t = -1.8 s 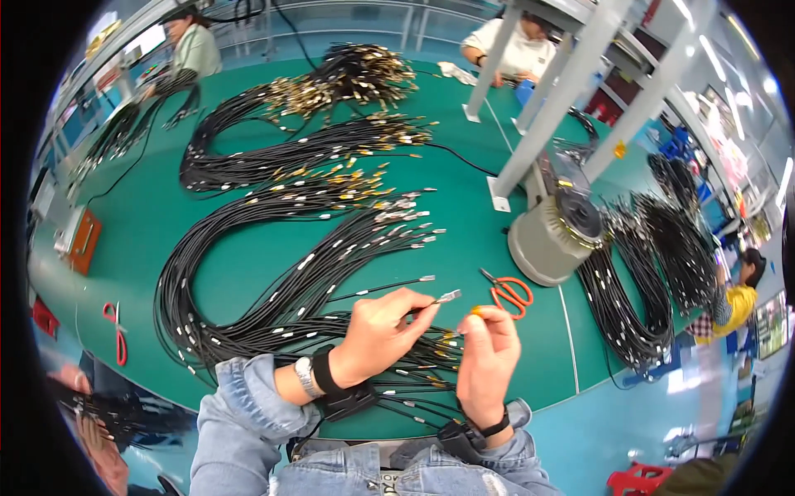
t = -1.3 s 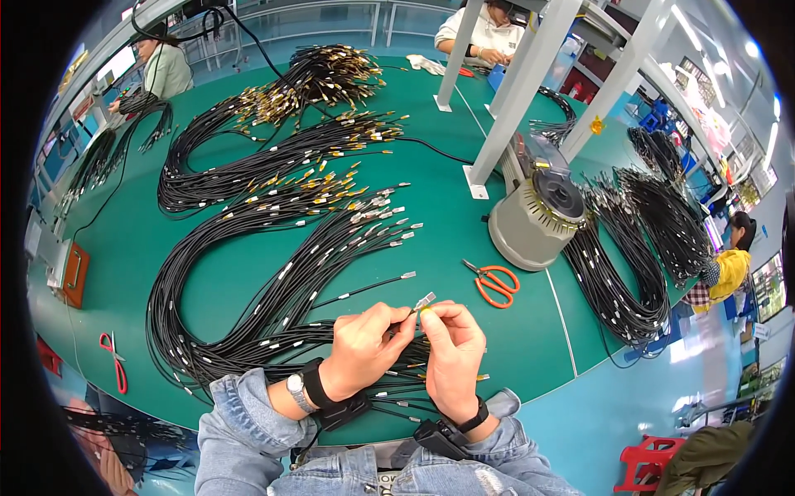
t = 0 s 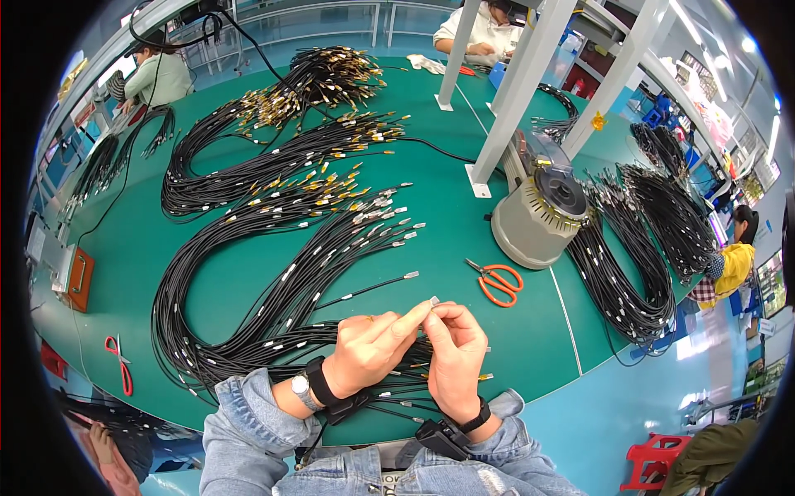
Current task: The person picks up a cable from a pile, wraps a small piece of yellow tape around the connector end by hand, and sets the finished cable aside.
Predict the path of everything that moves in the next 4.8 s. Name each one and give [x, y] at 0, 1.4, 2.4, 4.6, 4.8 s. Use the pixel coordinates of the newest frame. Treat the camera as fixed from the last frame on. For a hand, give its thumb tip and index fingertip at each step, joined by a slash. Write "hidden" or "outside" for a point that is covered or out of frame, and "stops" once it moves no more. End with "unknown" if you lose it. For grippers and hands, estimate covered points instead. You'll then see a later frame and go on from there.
left hand: [412, 324]/[427, 303] [409, 311]/[413, 296] [407, 311]/[408, 319] [395, 307]/[392, 290] [379, 285]/[374, 273]
right hand: [429, 318]/[430, 314] [424, 317]/[423, 303] [427, 314]/[425, 312] [592, 203]/[592, 207] [595, 199]/[595, 204]

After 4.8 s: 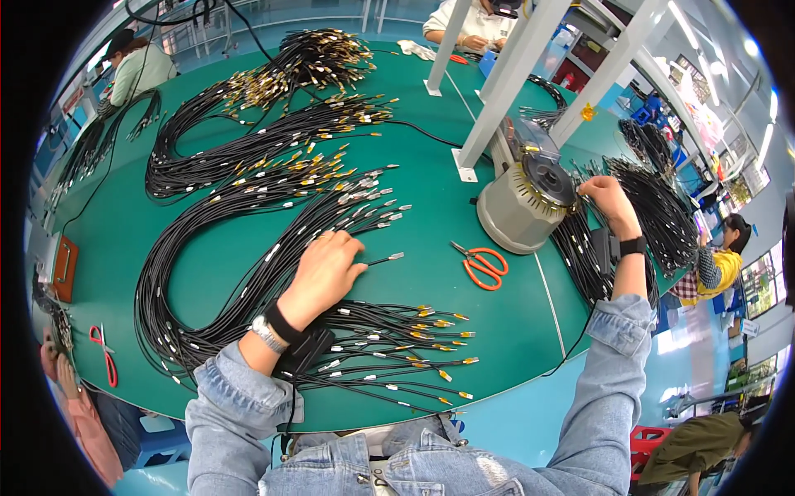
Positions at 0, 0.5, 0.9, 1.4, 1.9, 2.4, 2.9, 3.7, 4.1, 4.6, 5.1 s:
black cable with metal connector: [383, 260] [387, 263] [381, 271] [383, 275] [381, 274] [384, 276] [384, 273] [380, 271] [381, 275] [383, 276] [372, 288]
piece of yellow tape: [578, 190] [497, 228] [404, 282] [394, 276] [391, 275] [392, 276] [391, 275] [388, 273] [388, 276] [390, 277] [377, 291]
left hand: [362, 267]/[357, 254] [378, 268]/[372, 261] [385, 279]/[384, 273] [382, 285]/[383, 276] [382, 285]/[381, 276] [383, 287]/[381, 279] [378, 287]/[384, 266] [378, 282]/[376, 270] [379, 282]/[376, 280] [379, 281]/[378, 290] [373, 287]/[372, 313]
right hand: [580, 187]/[580, 192] [502, 236]/[496, 235] [403, 287]/[402, 284] [395, 283]/[394, 282] [394, 282]/[392, 281] [394, 281]/[394, 283] [395, 282]/[390, 280] [392, 285]/[391, 284] [390, 285]/[389, 283] [391, 284]/[392, 282] [378, 291]/[379, 283]

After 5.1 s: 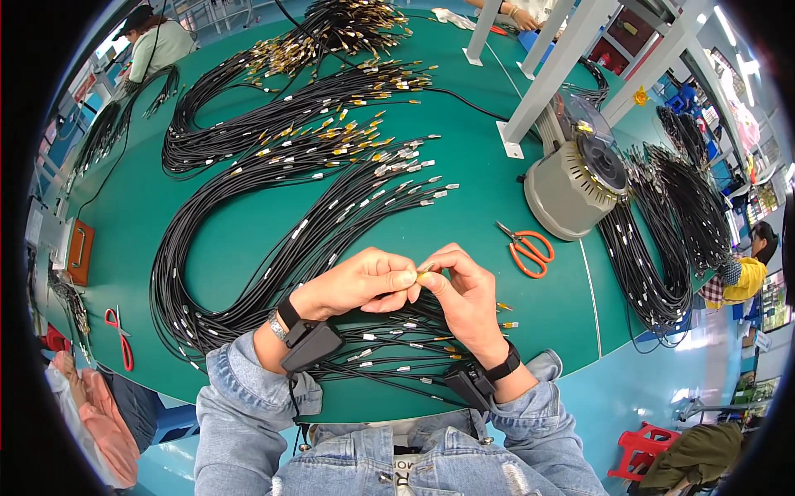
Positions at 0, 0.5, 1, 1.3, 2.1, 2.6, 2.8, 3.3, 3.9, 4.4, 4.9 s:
black cable with metal connector: [417, 275] [424, 284] [401, 284] hidden hidden hidden hidden hidden hidden hidden hidden
black cable with metal connector: hidden hidden hidden hidden hidden [449, 239] [459, 258] [451, 255] [451, 266] stops
small bunch of black cables: [371, 217] [371, 217] [371, 226] [376, 242] stops
piece of yellow tape: hidden hidden hidden hidden [638, 178] [523, 241] [493, 261] [476, 267] [462, 266] stops
left hand: [416, 273]/[413, 301] [419, 293]/[417, 306] [396, 284]/[393, 272] [381, 322]/[374, 312] [392, 239]/[387, 223] [418, 246]/[411, 235] [446, 266]/[442, 250] [448, 263]/[442, 258] [445, 274]/[440, 272] [446, 275]/[442, 272] [440, 276]/[451, 267]
right hand: [421, 276]/[422, 268] [446, 268]/[433, 266] [585, 252]/[574, 250] [637, 210]/[628, 208] [644, 180]/[639, 183] [532, 246]/[527, 250] [501, 266]/[494, 269] [479, 274]/[475, 274] [463, 274]/[465, 270] [463, 275]/[464, 271] unknown

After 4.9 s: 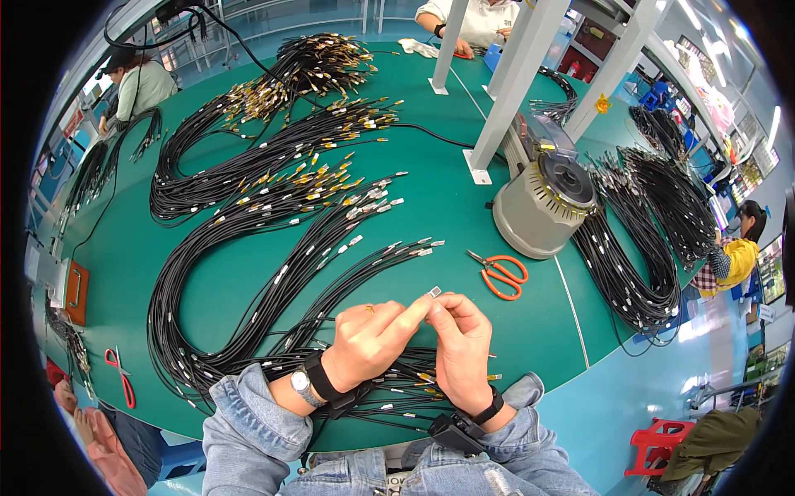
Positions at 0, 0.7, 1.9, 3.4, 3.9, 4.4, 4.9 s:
black cable with metal connector: [425, 299] [416, 292] [421, 303] [426, 310] [422, 309] [435, 326] hidden
left hand: [410, 309]/[418, 301] [403, 302]/[413, 281] [414, 308]/[408, 314] [421, 308]/[425, 334] [417, 303]/[417, 336] [438, 327]/[433, 335] [371, 273]/[366, 262]

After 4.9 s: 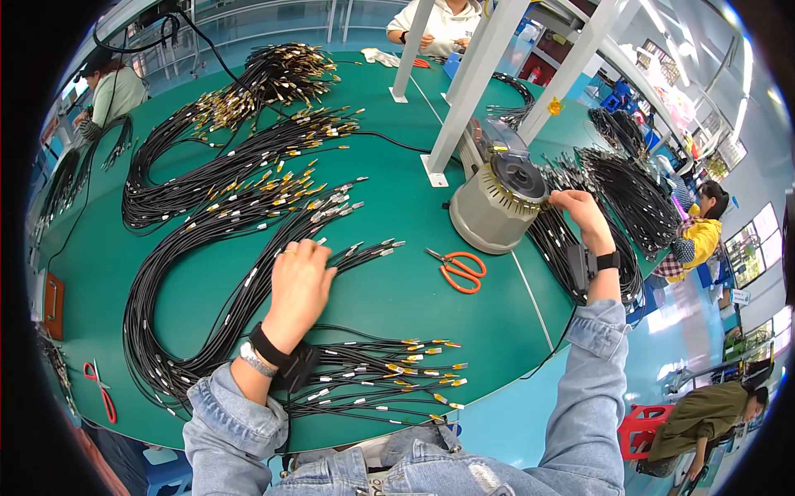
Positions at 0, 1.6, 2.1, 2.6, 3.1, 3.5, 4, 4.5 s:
piece of yellow tape: [547, 202] [392, 295] [393, 295] [394, 296] [394, 297] [392, 296] [391, 299] [385, 289]
left hand: [336, 273]/[331, 262] [374, 306]/[372, 298] [376, 305]/[373, 298] [374, 306]/[372, 300] [369, 306]/[386, 291] [371, 305]/[383, 290] [379, 306]/[381, 296] [375, 296]/[377, 289]
right hand: [557, 195]/[553, 197] [395, 306]/[396, 302] [396, 305]/[397, 303] unknown

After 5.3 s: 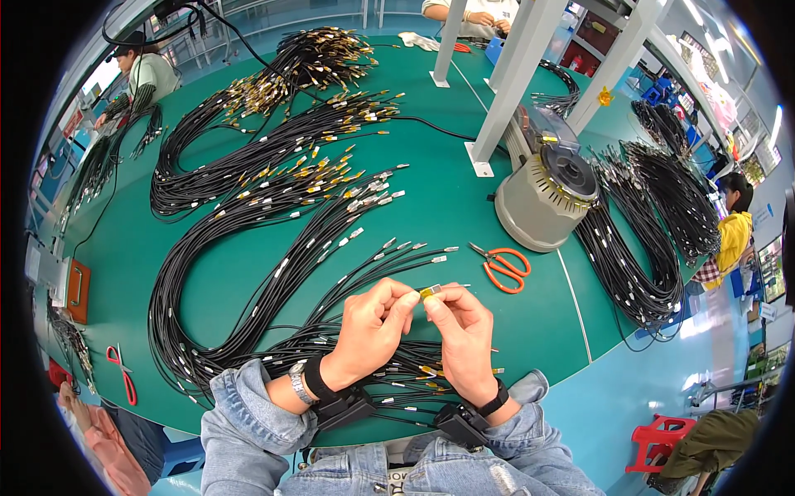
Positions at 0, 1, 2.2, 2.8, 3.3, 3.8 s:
black cable with metal connector: [420, 295] [423, 304] [429, 311] [430, 309] hidden hidden
black cable with metal connector: [438, 259] [438, 259] [438, 259] [451, 274] [467, 286] [471, 295]
piece of yellow tape: [427, 293] [429, 301] [439, 311] [439, 309] hidden hidden
piece of yellow tape: hidden hidden [591, 203] [533, 233] [482, 297] [474, 297]
left hand: [414, 298]/[412, 305] [418, 300]/[417, 326] [413, 310]/[407, 301] [426, 288]/[420, 279] [458, 297]/[457, 286] [456, 305]/[457, 294]
right hand: [430, 303]/[429, 302] [430, 306]/[430, 302] [601, 198]/[596, 202] [544, 238]/[537, 243] [484, 303]/[483, 303] [471, 307]/[475, 304]

